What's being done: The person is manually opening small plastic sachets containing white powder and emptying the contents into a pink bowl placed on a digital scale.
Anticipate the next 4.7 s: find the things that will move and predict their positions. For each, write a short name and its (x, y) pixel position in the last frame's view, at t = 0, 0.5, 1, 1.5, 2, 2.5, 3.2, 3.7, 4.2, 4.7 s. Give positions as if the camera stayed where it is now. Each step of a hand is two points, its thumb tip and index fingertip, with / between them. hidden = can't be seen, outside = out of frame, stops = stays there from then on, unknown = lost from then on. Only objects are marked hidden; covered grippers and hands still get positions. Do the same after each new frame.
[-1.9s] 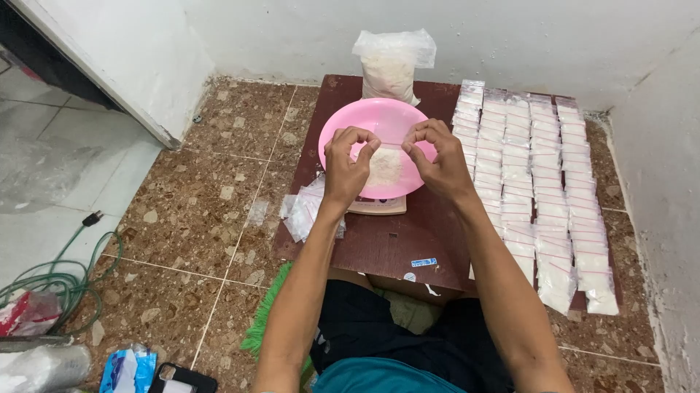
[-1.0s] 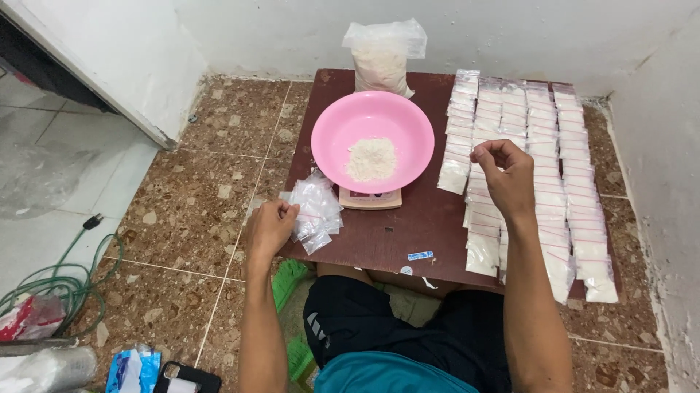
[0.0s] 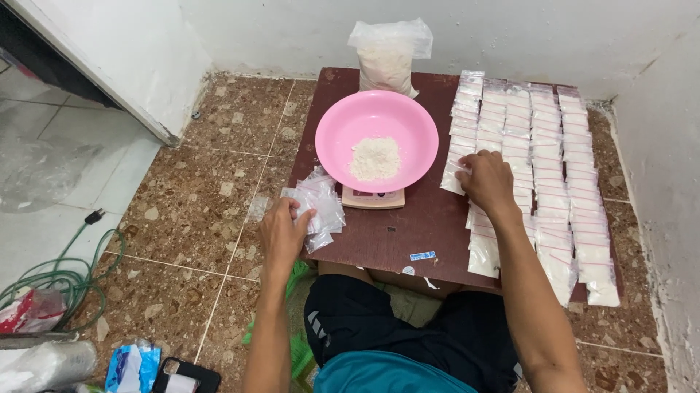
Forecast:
small zip sachet of white powder: (452, 179) (452, 175) (456, 170) (409, 157) (398, 153) (406, 155) (401, 145) (393, 143) (403, 148) (397, 150)
left hand: (311, 214)/(298, 212) (301, 209)/(303, 209) (276, 202)/(274, 198) (382, 151)/(376, 136) (390, 152)/(389, 144) (405, 142)/(403, 142) (394, 132)/(397, 135) (386, 132)/(388, 134) (399, 136)/(400, 137) (394, 140)/(398, 137)
right hand: (460, 175)/(464, 165) (461, 169)/(465, 168) (465, 164)/(470, 161) (416, 148)/(420, 140) (411, 144)/(409, 127) (416, 148)/(412, 142) (535, 320)/(538, 304) (507, 285)/(516, 275) (509, 245)/(505, 216) (412, 136)/(411, 132)

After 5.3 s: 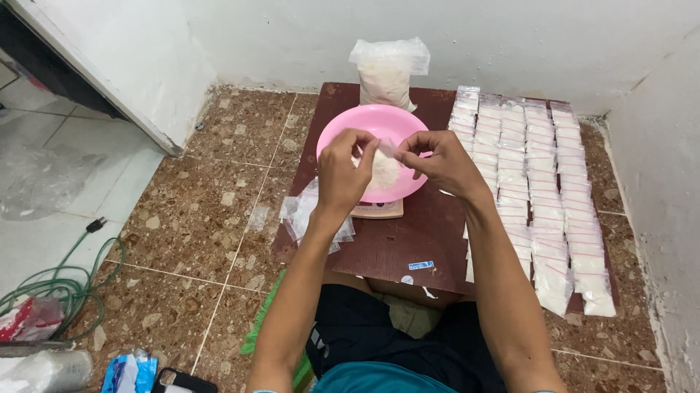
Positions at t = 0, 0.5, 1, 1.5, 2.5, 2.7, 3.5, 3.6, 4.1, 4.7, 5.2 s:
left hand: (380, 143)/(375, 142) (389, 146)/(395, 144) (385, 148)/(387, 145) (387, 146)/(385, 152) (404, 156)/(386, 113) (405, 151)/(391, 118) (397, 148)/(389, 122) (400, 150)/(390, 123) (398, 158)/(387, 130) (407, 162)/(391, 128) (406, 158)/(394, 140)
right hand: (396, 157)/(397, 157) (388, 156)/(393, 154) (386, 150)/(388, 148) (388, 146)/(390, 142) (398, 135)/(401, 135) (398, 136)/(400, 134) (393, 144)/(390, 140) (389, 151)/(390, 142) (393, 146)/(388, 143) (396, 137)/(392, 137) (394, 136)/(389, 139)

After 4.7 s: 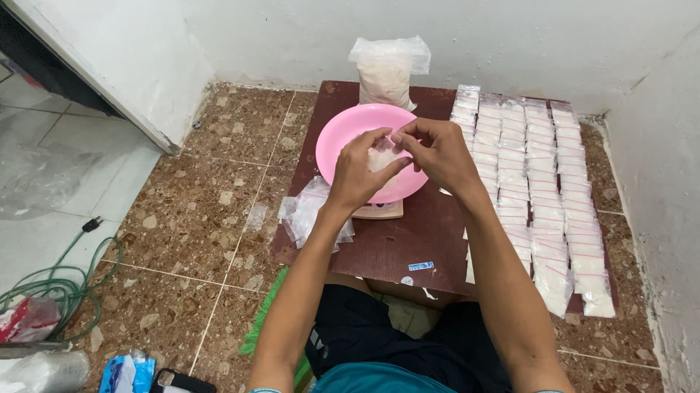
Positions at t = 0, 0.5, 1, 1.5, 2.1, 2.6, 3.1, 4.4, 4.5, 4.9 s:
small zip sachet of white powder: (382, 155) (381, 157) (383, 154) (379, 167) (376, 153) (369, 143) (380, 136) (382, 128) stops
left hand: (408, 162)/(392, 129) (407, 159)/(394, 140) (397, 147)/(390, 139) (393, 148)/(392, 149) (350, 132)/(364, 140) (349, 137)/(351, 122) (351, 136)/(353, 120) (374, 162)/(346, 114) (380, 168)/(359, 119) (372, 161)/(340, 117)

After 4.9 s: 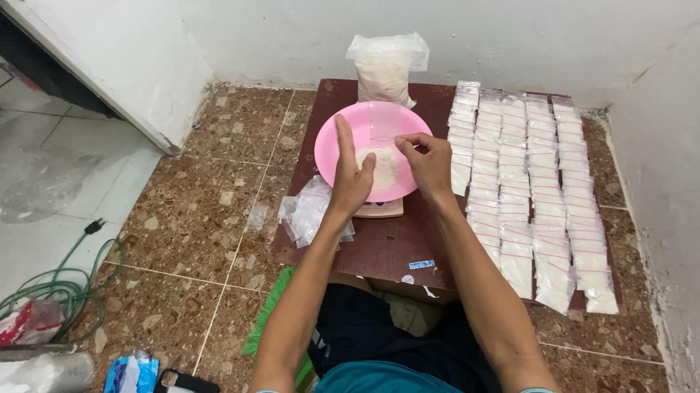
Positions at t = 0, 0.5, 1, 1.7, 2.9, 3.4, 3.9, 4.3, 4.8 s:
small zip sachet of white powder: (384, 123) (381, 124) (385, 122) (388, 124) (386, 128) (378, 132) (383, 137) (380, 139) (360, 139)
left hand: (371, 160)/(338, 115) (376, 157)/(334, 117) (369, 156)/(368, 131) (367, 158)/(335, 119) (369, 151)/(372, 135) (375, 148)/(374, 145) (378, 149)/(377, 150) (379, 149)/(373, 152) (355, 154)/(359, 159)
right hand: (396, 142)/(396, 137) (393, 142)/(392, 138) (394, 140)/(394, 136) (395, 143)/(393, 138) (391, 145)/(391, 141) (393, 149)/(390, 144) (381, 152)/(384, 150) (383, 150)/(389, 152) (392, 145)/(394, 142)

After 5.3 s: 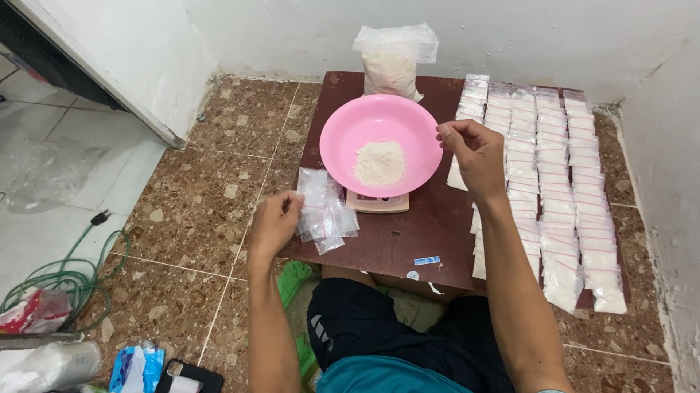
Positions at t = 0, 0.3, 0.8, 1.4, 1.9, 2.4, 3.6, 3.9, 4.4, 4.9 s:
small zip sachet of white powder: (313, 188) (316, 202) (322, 202) (324, 200) (328, 203) (328, 203) hidden hidden hidden hidden
small zip sachet of white powder: (456, 176) (456, 176) (456, 176) (456, 176) (461, 176) (468, 166) (411, 153) (408, 150) (400, 145) (399, 148)
left hand: (302, 205)/(303, 220) (313, 213)/(305, 224) (326, 213)/(324, 207) (329, 212)/(333, 200) (346, 216)/(333, 197) (330, 195)/(323, 185) (399, 152)/(402, 143) (399, 148)/(399, 134) (401, 137)/(406, 137) (400, 137)/(403, 136)
right hand: (441, 126)/(436, 129) (461, 127)/(455, 129) (478, 128)/(474, 131) (472, 159)/(471, 150) (463, 169)/(464, 161) (472, 157)/(476, 154) (432, 148)/(429, 145) (423, 150)/(424, 152) (404, 148)/(407, 148) (399, 151)/(404, 149)

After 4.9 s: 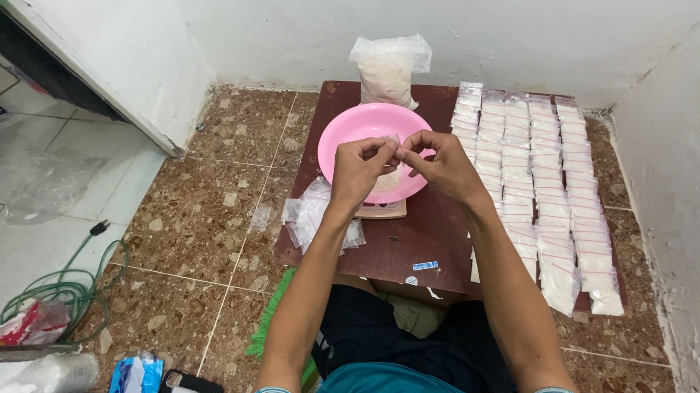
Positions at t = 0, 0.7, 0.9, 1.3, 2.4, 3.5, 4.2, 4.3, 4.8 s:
small zip sachet of white powder: (393, 153) (394, 151) (393, 153) (394, 153) (395, 151) (385, 153) (385, 158) (383, 160) (370, 152)
left hand: (396, 143)/(399, 142) (398, 141)/(397, 144) (395, 144)/(396, 149) (393, 142)/(397, 149) (400, 151)/(388, 157) (402, 154)/(390, 131) (399, 174)/(384, 141) (397, 178)/(378, 139) (368, 159)/(353, 139)
right hand: (395, 156)/(400, 155) (398, 143)/(398, 142) (396, 144)/(395, 141) (397, 145)/(394, 141) (405, 135)/(404, 137) (398, 144)/(397, 138) (396, 136)/(399, 139) (394, 136)/(395, 138) (386, 131)/(386, 135)

